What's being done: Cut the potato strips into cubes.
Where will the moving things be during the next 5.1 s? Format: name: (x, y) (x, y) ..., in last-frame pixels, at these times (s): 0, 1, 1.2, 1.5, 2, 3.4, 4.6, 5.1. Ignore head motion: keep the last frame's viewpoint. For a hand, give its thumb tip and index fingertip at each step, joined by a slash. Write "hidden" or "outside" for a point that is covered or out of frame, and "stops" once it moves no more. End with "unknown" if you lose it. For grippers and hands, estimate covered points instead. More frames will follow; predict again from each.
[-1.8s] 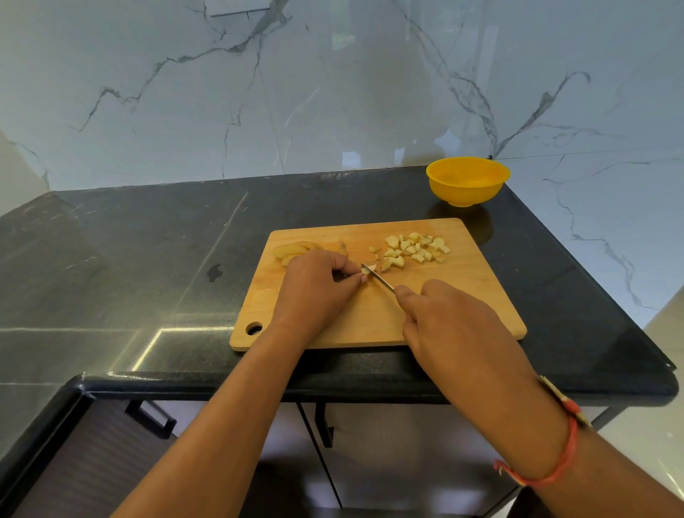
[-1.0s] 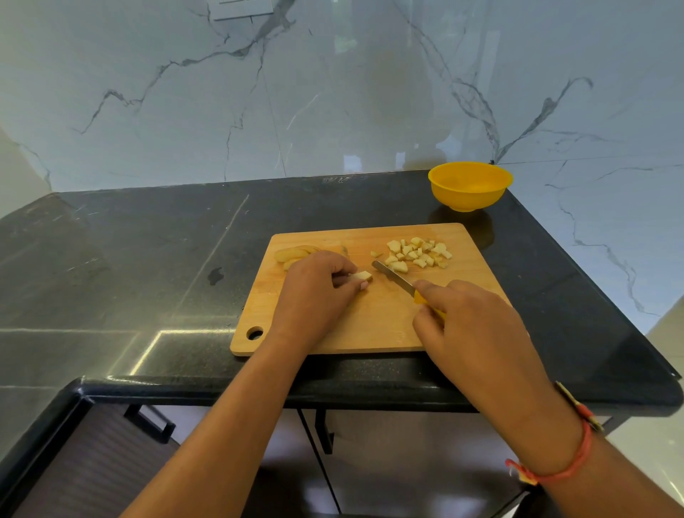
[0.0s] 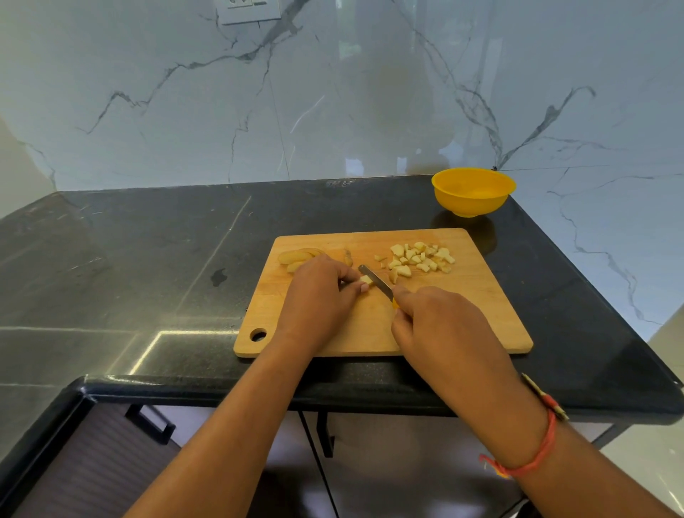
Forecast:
yellow-handled knife: (392, 297) (393, 291) (419, 287) (399, 292) (384, 293) (423, 290) (400, 306) (419, 290)
right hand: (392, 298)/(381, 270) (395, 295)/(387, 263) (418, 292)/(411, 261) (398, 298)/(389, 268) (386, 298)/(374, 266) (420, 294)/(415, 259) (405, 311)/(389, 276) (423, 303)/(411, 268)

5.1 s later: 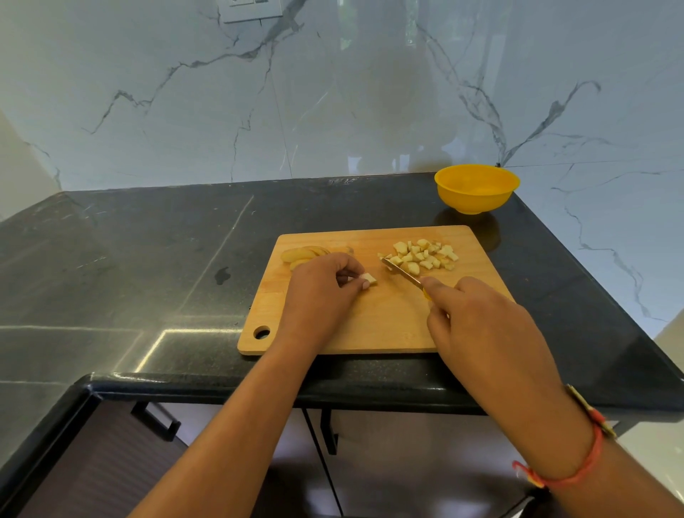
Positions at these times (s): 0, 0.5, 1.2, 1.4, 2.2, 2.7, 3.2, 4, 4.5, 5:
yellow-handled knife: (422, 287) (404, 288) (399, 303) (410, 307) (386, 299) (409, 313) (427, 298) (447, 286) (405, 277) (412, 280)
short potato strip: (367, 279) (368, 279) (365, 279) (367, 277) (362, 279) (367, 277) (369, 277) (400, 266) hidden hidden
pale potato strip: hidden hidden hidden hidden hidden hidden hidden (311, 277) (321, 274) (350, 271)
left hand: (367, 277)/(366, 267) (366, 276)/(365, 266) (367, 275)/(368, 270) (366, 274)/(367, 269) (358, 274)/(362, 268) (359, 274)/(362, 268) (370, 280)/(369, 262) (402, 257)/(403, 254) (320, 274)/(313, 261) (349, 276)/(346, 269)
right hand: (426, 300)/(414, 265) (401, 294)/(392, 264) (402, 312)/(388, 274) (422, 320)/(404, 281) (386, 303)/(376, 269) (416, 319)/(397, 282) (425, 306)/(416, 266) (450, 290)/(446, 255) (406, 288)/(401, 256) (414, 289)/(412, 259)

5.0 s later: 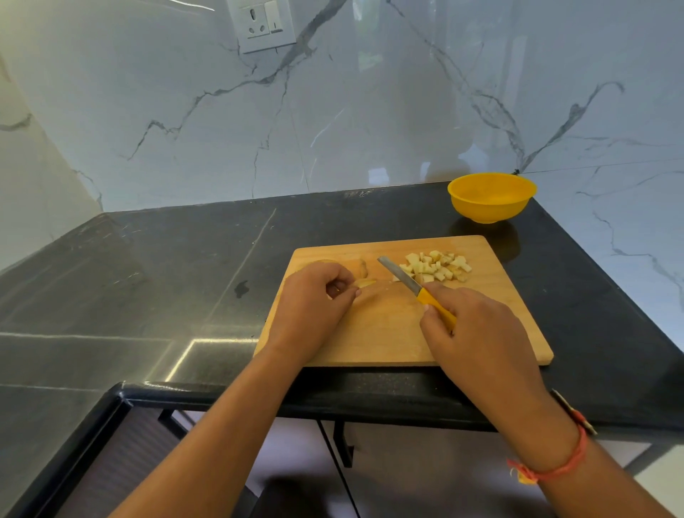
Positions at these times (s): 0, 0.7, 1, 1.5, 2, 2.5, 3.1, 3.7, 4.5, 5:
yellow-handled knife: (420, 293) (420, 300) (418, 302) (407, 299) (395, 293) (416, 314) (418, 303) (408, 303) (398, 300) (411, 303)
pale potato strip: (360, 284) (381, 288) (385, 285) (384, 286) (381, 289) (380, 289) (371, 288) (377, 288) stops
left hand: (359, 289)/(356, 283) (380, 280)/(381, 271) (380, 280)/(381, 273) (381, 281)/(382, 275) (380, 283)/(381, 278) (381, 283)/(380, 275) (377, 286)/(376, 268) (374, 284)/(375, 276) (375, 284)/(377, 279) (380, 283)/(380, 277)
right hand: (422, 301)/(420, 271) (420, 312)/(413, 276) (416, 314)/(409, 277) (403, 307)/(397, 273) (398, 293)/(387, 263) (439, 333)/(415, 285) (416, 311)/(407, 273) (404, 310)/(397, 271) (396, 302)/(389, 270) (409, 304)/(403, 268)

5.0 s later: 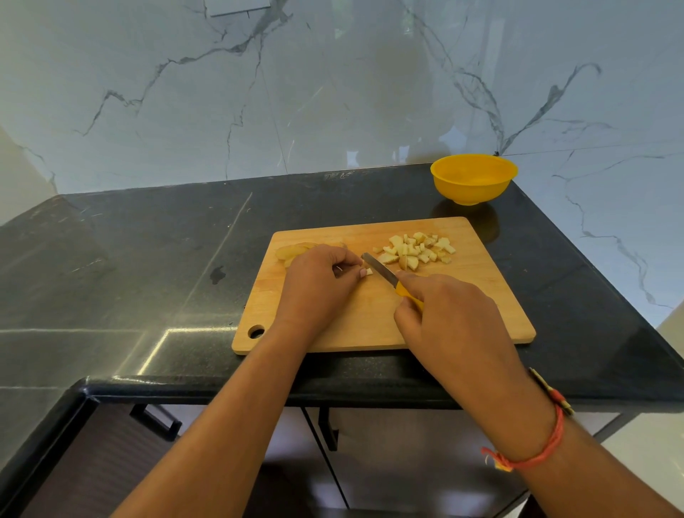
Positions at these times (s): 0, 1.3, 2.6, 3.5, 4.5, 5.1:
yellow-handled knife: (398, 285) (389, 292) (389, 290) (404, 286) (409, 280) (430, 257)
pale potato strip: (364, 272) (363, 273) (353, 276) (360, 273) (352, 275) (388, 256)
left hand: (365, 265)/(364, 260) (362, 267)/(362, 265) (350, 275)/(354, 270) (345, 274)/(356, 272) (347, 269)/(347, 255) (387, 252)/(383, 240)
right hand: (396, 286)/(389, 249) (388, 298)/(378, 259) (389, 294)/(374, 256) (412, 318)/(394, 279) (421, 300)/(403, 265) (435, 263)/(430, 231)

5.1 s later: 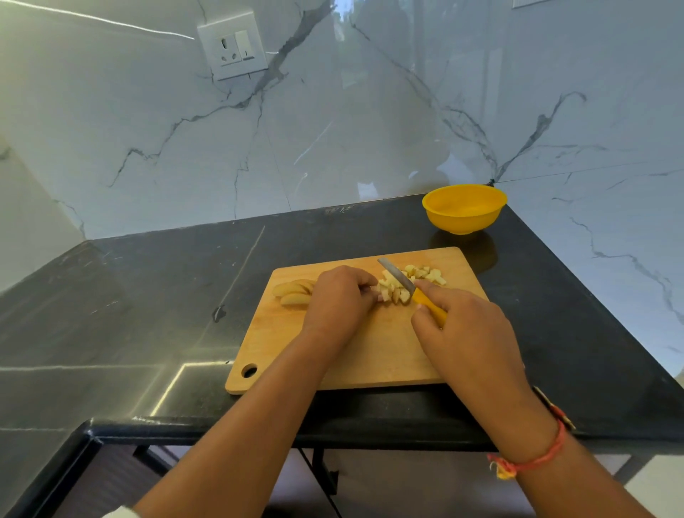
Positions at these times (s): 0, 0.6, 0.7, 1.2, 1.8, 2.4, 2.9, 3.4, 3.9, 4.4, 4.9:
yellow-handled knife: (415, 292) (382, 302) (375, 306) (376, 310) (379, 311) (383, 308) (384, 308) (384, 310) (380, 311) (378, 319) (373, 322)
potato wedge: (295, 299) (301, 295) (300, 300) (301, 301) (303, 307) (339, 311) (344, 313) (348, 311) (347, 307) (353, 310) (352, 311)
left hand: (378, 286)/(375, 274) (309, 292)/(307, 281) (305, 302)/(302, 289) (306, 302)/(300, 291) (309, 306)/(305, 292) (339, 302)/(347, 297) (342, 315)/(344, 294) (342, 306)/(338, 286) (365, 317)/(326, 274) stops
right hand: (418, 298)/(414, 266) (382, 309)/(379, 275) (375, 313)/(372, 279) (377, 320)/(377, 288) (378, 319)/(378, 288) (382, 315)/(383, 284) (381, 315)/(384, 283) (380, 316)/(383, 286) (379, 319)/(379, 287) (377, 327)/(371, 290) (371, 325)/(361, 289)

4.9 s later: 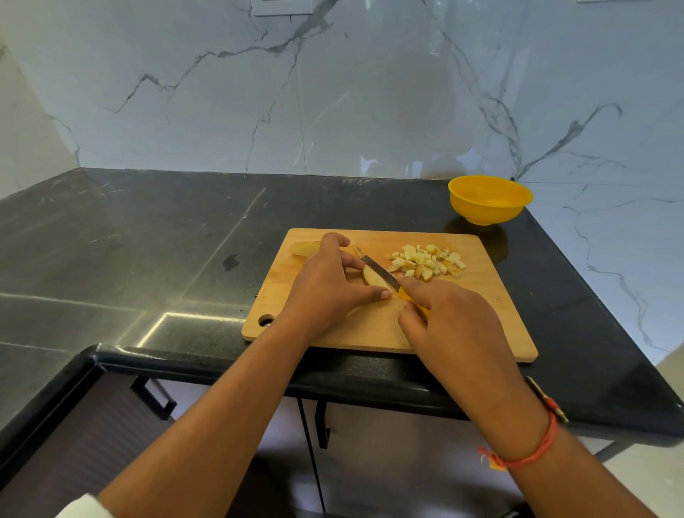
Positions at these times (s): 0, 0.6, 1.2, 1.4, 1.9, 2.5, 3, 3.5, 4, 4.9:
yellow-handled knife: (401, 290) (389, 286) (391, 290) (400, 298) (424, 317) (443, 327) (440, 316) (453, 299) (422, 302) (431, 310)
potato wedge: (375, 279) (374, 280) (374, 280) (373, 278) (380, 279) (393, 280) (393, 280) (399, 281) (387, 279) (381, 277)
thin potato strip: hidden hidden hidden hidden (371, 278) (374, 280) (349, 277) hidden hidden hidden
left hand: (392, 289)/(353, 240) (387, 287)/(354, 245) (386, 287)/(355, 247) (386, 287)/(356, 245) (388, 289)/(364, 248) (388, 289)/(373, 257) (350, 280)/(342, 275) (403, 277)/(401, 266) (384, 274)/(379, 270) (383, 270)/(378, 268)
right hand: (400, 293)/(393, 258) (388, 292)/(376, 264) (404, 306)/(398, 300) (406, 314)/(385, 268) (438, 337)/(410, 288) (457, 337)/(427, 290) (454, 330)/(430, 288) (450, 315)/(445, 272) (419, 313)/(412, 274) (440, 328)/(423, 286)

